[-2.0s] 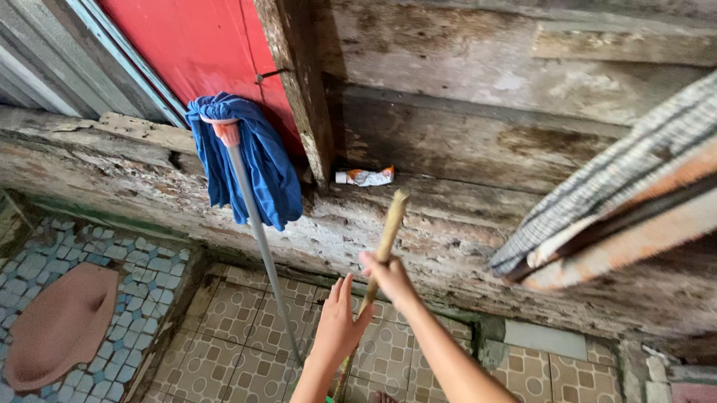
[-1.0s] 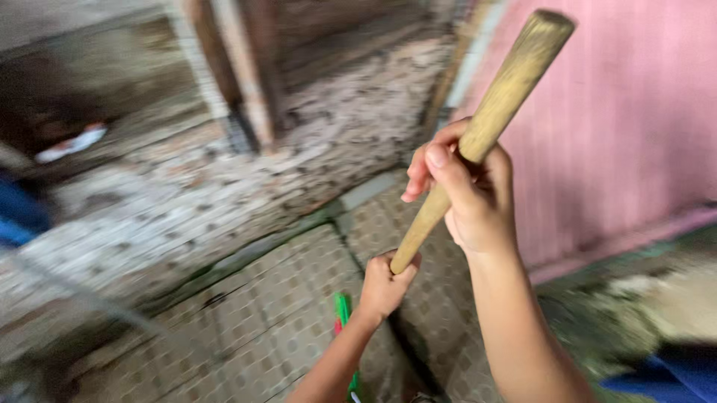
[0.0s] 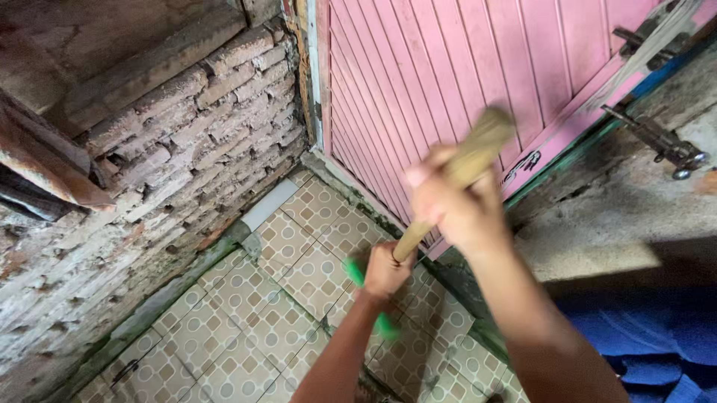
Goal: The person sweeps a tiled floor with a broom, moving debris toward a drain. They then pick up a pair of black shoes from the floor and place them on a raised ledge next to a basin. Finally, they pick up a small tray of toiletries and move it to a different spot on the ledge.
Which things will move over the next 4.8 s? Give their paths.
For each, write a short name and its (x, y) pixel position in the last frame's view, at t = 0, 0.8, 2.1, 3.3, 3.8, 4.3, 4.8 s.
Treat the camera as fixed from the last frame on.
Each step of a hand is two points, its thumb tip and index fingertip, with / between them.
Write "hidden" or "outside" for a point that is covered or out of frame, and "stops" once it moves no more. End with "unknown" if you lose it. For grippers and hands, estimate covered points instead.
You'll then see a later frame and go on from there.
green broom with wooden handle: (402, 251) (370, 253) (261, 201) (173, 208) (180, 229) (159, 207) (170, 226)
left hand: (412, 251)/(408, 256) (380, 255)/(377, 259) (295, 197)/(293, 202) (221, 191)/(226, 212) (220, 215)/(221, 228) (258, 188)/(260, 190) (208, 215)/(206, 216)
right hand: (420, 179)/(430, 195) (377, 170)/(399, 194) (155, 89)/(177, 103) outside/(11, 117) (29, 152)/(86, 163) outside (93, 117)/(115, 130)

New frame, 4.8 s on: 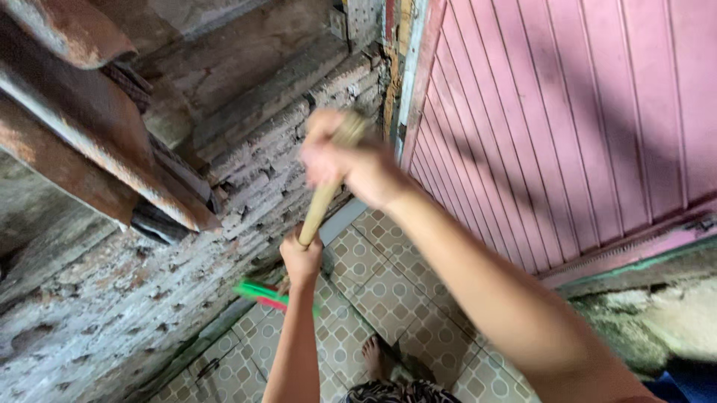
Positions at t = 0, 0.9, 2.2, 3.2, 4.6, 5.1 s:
green broom with wooden handle: (306, 237) (513, 242) (514, 242) outside outside outside
left hand: (315, 227)/(311, 228) (509, 250)/(496, 259) (490, 257)/(482, 253) outside outside outside
right hand: (307, 145)/(318, 156) (602, 133)/(636, 160) (662, 250)/(658, 254) outside outside outside

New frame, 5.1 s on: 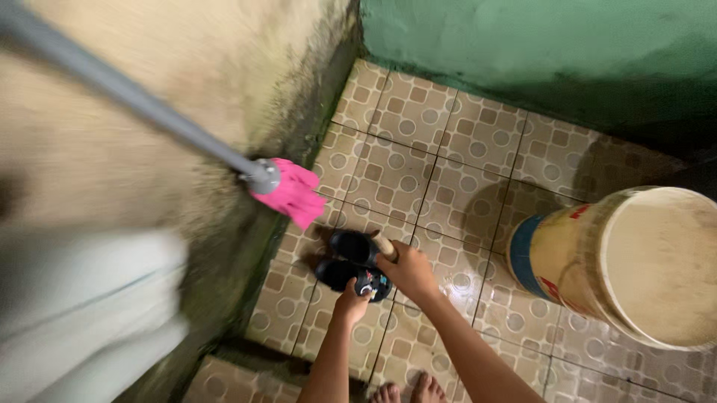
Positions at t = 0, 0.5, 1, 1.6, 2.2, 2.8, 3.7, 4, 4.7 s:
green broom with wooden handle: (385, 246) (393, 259) (450, 259) hidden hidden outside outside hidden hidden
pair of black clog shoes: (353, 264) (350, 288) (397, 290) outside outside outside outside outside outside
left hand: (370, 293)/(352, 278) (361, 292)/(356, 286) (386, 266)/(378, 258) outside outside outside outside outside outside
right hand: (377, 257)/(387, 250) (384, 269)/(394, 268) (443, 268)/(452, 274) unknown

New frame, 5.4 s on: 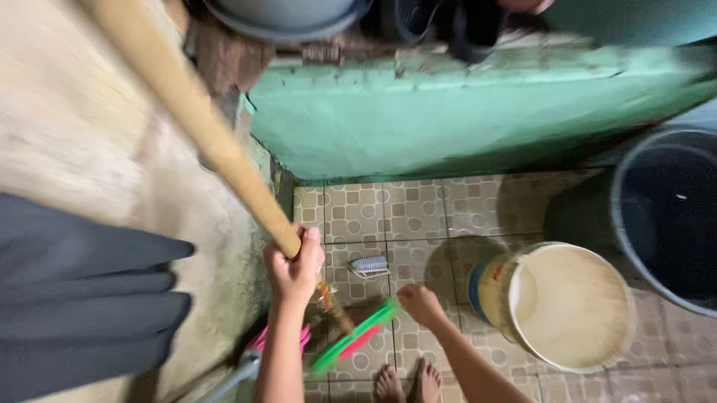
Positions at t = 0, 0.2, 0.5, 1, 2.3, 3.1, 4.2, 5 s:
green broom with wooden handle: (291, 246) (301, 224) (291, 221) (264, 224) (403, 176) (374, 140) (404, 193) (573, 346)
white scrub brush: (369, 266) (369, 266) (369, 266) (352, 232) (529, 33) outside stops
left hand: (317, 230)/(317, 247) (320, 211)/(318, 217) (309, 215)/(306, 220) (269, 225)/(281, 231) (422, 176)/(412, 187) (384, 145)/(371, 169) (410, 202)/(414, 201) (543, 316)/(518, 307)
right hand: (398, 296)/(399, 292) (383, 292)/(378, 286) (376, 290)/(369, 277) (367, 242)/(371, 235) (549, 16)/outside (612, 31)/(682, 36) outside outside

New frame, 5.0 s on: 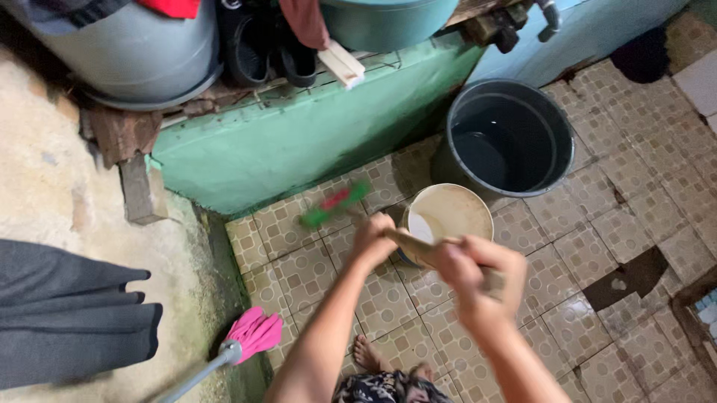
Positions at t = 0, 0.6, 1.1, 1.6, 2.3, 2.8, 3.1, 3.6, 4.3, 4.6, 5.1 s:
green broom with wooden handle: (392, 234) (382, 274) (569, 367) (512, 345) (650, 237) (593, 158) (542, 137) (599, 163) (598, 174) (612, 157) (658, 172)
cream paint bucket with blue base: (446, 222) (446, 222) (446, 222) (446, 222) (446, 222) (427, 182) (375, 154) (441, 112) (441, 112) (441, 112) hidden
left hand: (405, 234)/(393, 235) (373, 272)/(369, 246) (535, 355)/(525, 352) (478, 338)/(469, 333) (612, 249)/(601, 250) (546, 188)/(540, 193) (501, 171)/(490, 172) (553, 205)/(552, 207) (544, 208)/(545, 207) (549, 189)/(546, 190) (616, 217)/(610, 214)
right hand: (453, 253)/(446, 272) (440, 332)/(440, 343) outside (674, 399)/outside outside outside outside outside outside/(716, 143) outside outside

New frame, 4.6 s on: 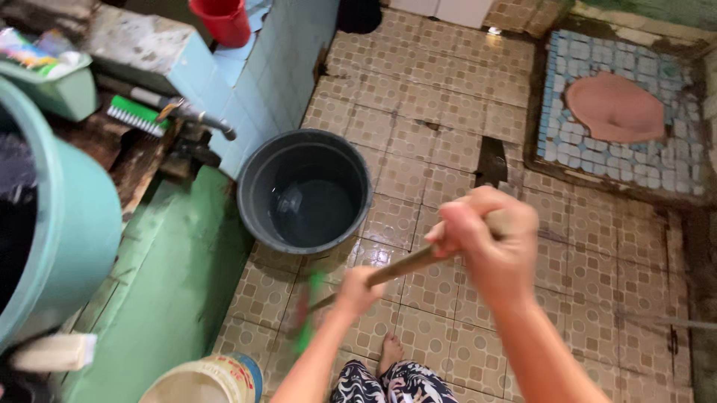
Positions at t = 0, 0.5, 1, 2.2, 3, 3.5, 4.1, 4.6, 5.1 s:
green broom with wooden handle: (375, 278) (422, 253) (479, 329) outside outside (526, 285) (587, 299) outside (675, 294)
left hand: (378, 284)/(376, 286) (446, 260)/(440, 259) (474, 361)/(455, 347) outside outside (491, 278)/(500, 275) (545, 313)/(544, 311) (648, 382)/(657, 383) (599, 295)/(601, 295)
right hand: (454, 207)/(448, 233) (396, 263)/(419, 275) (553, 236)/(555, 260) outside outside (578, 342)/(559, 366) (713, 287)/(699, 319) outside outside

